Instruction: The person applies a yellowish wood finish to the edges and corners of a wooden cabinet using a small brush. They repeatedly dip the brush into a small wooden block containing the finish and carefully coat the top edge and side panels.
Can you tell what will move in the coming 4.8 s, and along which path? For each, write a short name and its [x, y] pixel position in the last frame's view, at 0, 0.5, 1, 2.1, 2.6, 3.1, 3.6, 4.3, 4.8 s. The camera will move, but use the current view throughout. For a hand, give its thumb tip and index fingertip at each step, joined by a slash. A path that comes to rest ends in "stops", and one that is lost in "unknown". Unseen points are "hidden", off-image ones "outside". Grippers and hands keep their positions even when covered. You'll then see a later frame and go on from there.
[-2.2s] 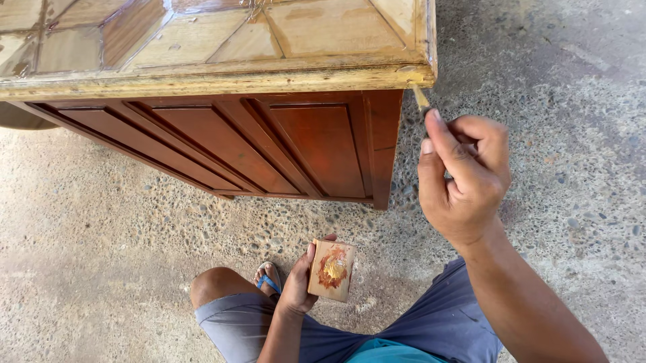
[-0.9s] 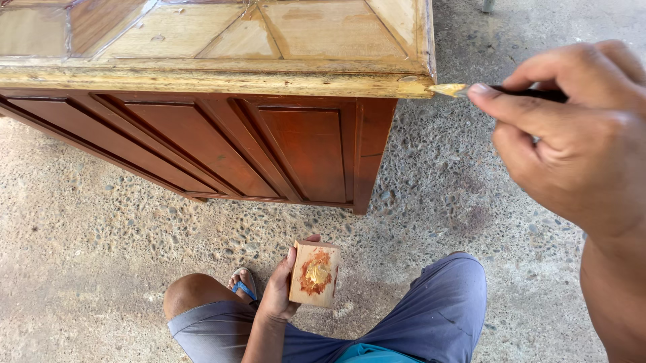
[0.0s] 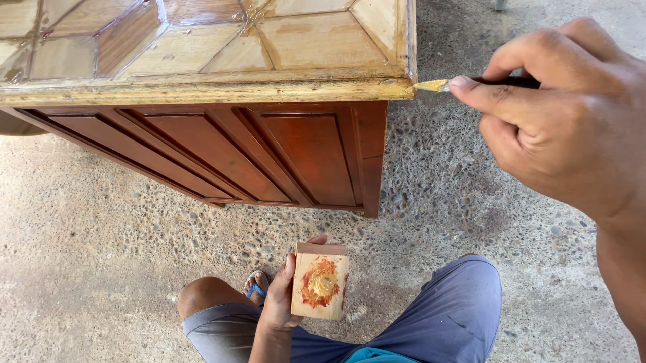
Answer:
small wooden block with yellow putty: [320, 282] [313, 279] [314, 274] [342, 201] [334, 223] [328, 228] [324, 227] stops
thin dark metal applicator with pointed tip: [515, 83] [498, 84] [501, 102] [424, 235] [481, 140] [467, 131] [486, 117] [488, 84] [503, 103]
left hand: [287, 255]/[322, 239] [283, 252]/[315, 238] [283, 246]/[316, 233] [294, 184]/[325, 162] [302, 205]/[326, 189] [295, 213]/[319, 199] [291, 209]/[317, 195] stops
right hand: [466, 91]/[454, 90] [463, 98]/[447, 95] [469, 105]/[453, 97] [395, 244]/[378, 227] [442, 129]/[435, 114] [422, 118]/[415, 109] [432, 107]/[428, 103] [445, 91]/[435, 88] [460, 98]/[449, 88]

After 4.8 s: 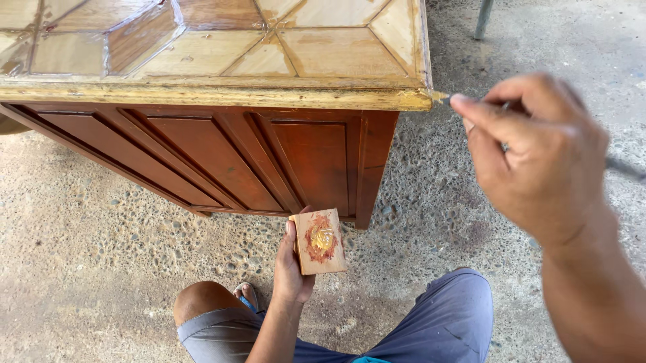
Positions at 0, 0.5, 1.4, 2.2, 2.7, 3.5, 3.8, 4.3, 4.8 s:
small wooden block with yellow putty: [320, 242] [319, 244] [321, 245] [324, 246] [319, 249] [315, 252] [316, 254] [305, 259] [336, 240]
thin dark metal applicator with pointed tip: [509, 119] [471, 135] [516, 86] [507, 77] [517, 94] [515, 108] [515, 102] [517, 137] [440, 228]
left hand: [287, 224]/[311, 210] [286, 226]/[309, 211] [289, 227]/[312, 214] [291, 227]/[314, 213] [286, 231]/[308, 216] [282, 234]/[305, 220] [281, 236]/[305, 220] [272, 241]/[296, 225] [306, 219]/[331, 206]
right hand: [469, 114]/[459, 105] [436, 127]/[424, 113] [463, 96]/[459, 94] [469, 92]/[460, 94] [472, 96]/[467, 97] [464, 112]/[459, 108] [465, 103]/[456, 104] [487, 138]/[473, 136] [429, 225]/[424, 206]

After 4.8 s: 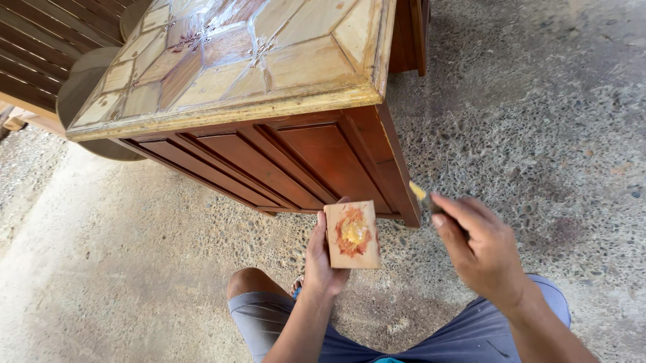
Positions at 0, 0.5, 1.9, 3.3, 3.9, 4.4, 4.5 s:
small wooden block with yellow putty: [351, 235] [333, 256] [345, 243] [319, 210] [350, 228] stops
thin dark metal applicator with pointed tip: [450, 222] [439, 115] [432, 229] [367, 223] [372, 111] [376, 107] [376, 107]
left hand: [319, 215]/[348, 202] [303, 237]/[325, 222] [311, 224]/[338, 209] [275, 200]/[307, 179] [320, 210]/[348, 204] [323, 210]/[352, 204] [323, 209]/[353, 205]
right hand: [438, 219]/[432, 199] [412, 121]/[402, 119] [418, 222]/[413, 204] [355, 239]/[341, 226] [356, 116]/[333, 110] [361, 110]/[337, 106] [361, 109]/[338, 103]

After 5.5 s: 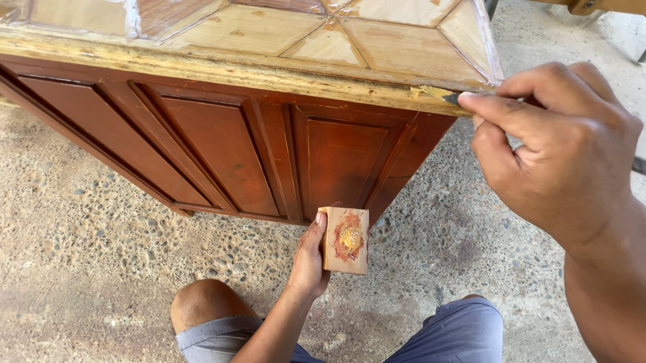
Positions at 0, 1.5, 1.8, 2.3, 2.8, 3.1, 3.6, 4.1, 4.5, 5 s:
small wooden block with yellow putty: [346, 240] [348, 237] [352, 234] [352, 234] [346, 233] [335, 227] [305, 217] [287, 212] [291, 211] [296, 210]
thin dark metal applicator with pointed tip: [520, 114] [500, 129] [470, 109] [470, 109] [469, 116] [467, 121] [379, 209] [339, 227] [314, 160] [277, 125]
left hand: [319, 215]/[342, 207] [321, 211]/[344, 203] [326, 208]/[348, 200] [325, 208]/[347, 200] [318, 206]/[342, 197] [304, 204]/[328, 192] [265, 202]/[296, 183] [242, 202]/[272, 180] [246, 201]/[277, 179] [253, 198]/[281, 178]
right hand: [480, 105]/[460, 97] [464, 119]/[450, 112] [421, 109]/[407, 101] [430, 110]/[411, 97] [429, 112]/[412, 105] [430, 116]/[413, 106] [370, 220]/[355, 202] [343, 240]/[332, 219] [333, 172]/[328, 160] [290, 134]/[279, 117]

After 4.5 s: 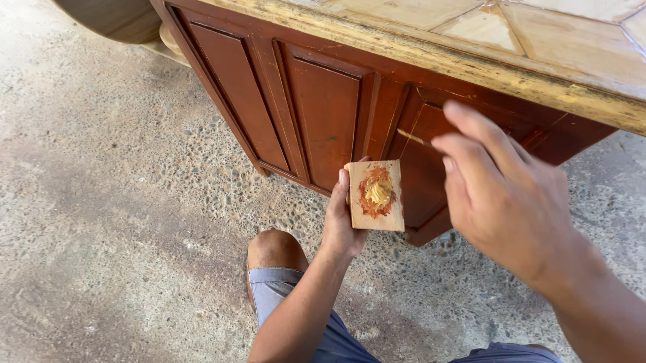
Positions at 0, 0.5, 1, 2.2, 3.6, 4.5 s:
small wooden block with yellow putty: [376, 195] [383, 195] [368, 197] [298, 173] [218, 213] [218, 209]
thin dark metal applicator with pointed tip: [432, 146] [402, 103] [339, 109] [342, 191] [334, 78] [362, 96]
left hand: [339, 173]/[369, 161] [346, 172]/[374, 161] [331, 174]/[360, 166] [261, 151]/[292, 142] [225, 180]/[255, 193] [224, 176]/[255, 190]
right hand: [450, 163]/[448, 149] [413, 115]/[407, 96] [360, 125]/[354, 106] [322, 202]/[312, 186] [325, 92]/[329, 81] [350, 107]/[349, 95]

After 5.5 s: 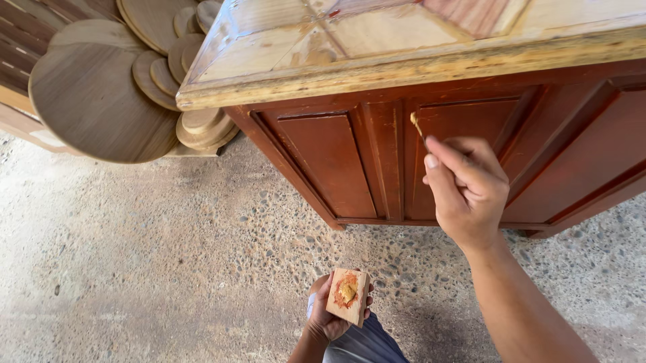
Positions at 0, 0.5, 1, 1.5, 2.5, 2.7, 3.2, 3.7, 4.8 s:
small wooden block with yellow putty: [348, 295] [336, 298] [327, 301] [321, 303] [321, 305] [322, 306] [318, 308] [314, 309] [325, 302]
thin dark metal applicator with pointed tip: [426, 143] [357, 144] [336, 126] [334, 119] [318, 114] [289, 121] [295, 127] [291, 120] [333, 251]
left hand: [335, 256]/[375, 261] [321, 259]/[359, 260] [313, 260]/[353, 262] [307, 265]/[344, 263] [307, 266]/[339, 260] [310, 266]/[341, 260] [304, 269]/[336, 262] [299, 269]/[330, 261] [308, 271]/[345, 268]
right hand: [433, 156]/[430, 143] [363, 161]/[360, 146] [337, 141]/[335, 126] [327, 136]/[327, 121] [315, 130]/[315, 119] [294, 137]/[292, 124] [301, 143]/[298, 133] [288, 134]/[285, 123] [338, 263]/[329, 246]

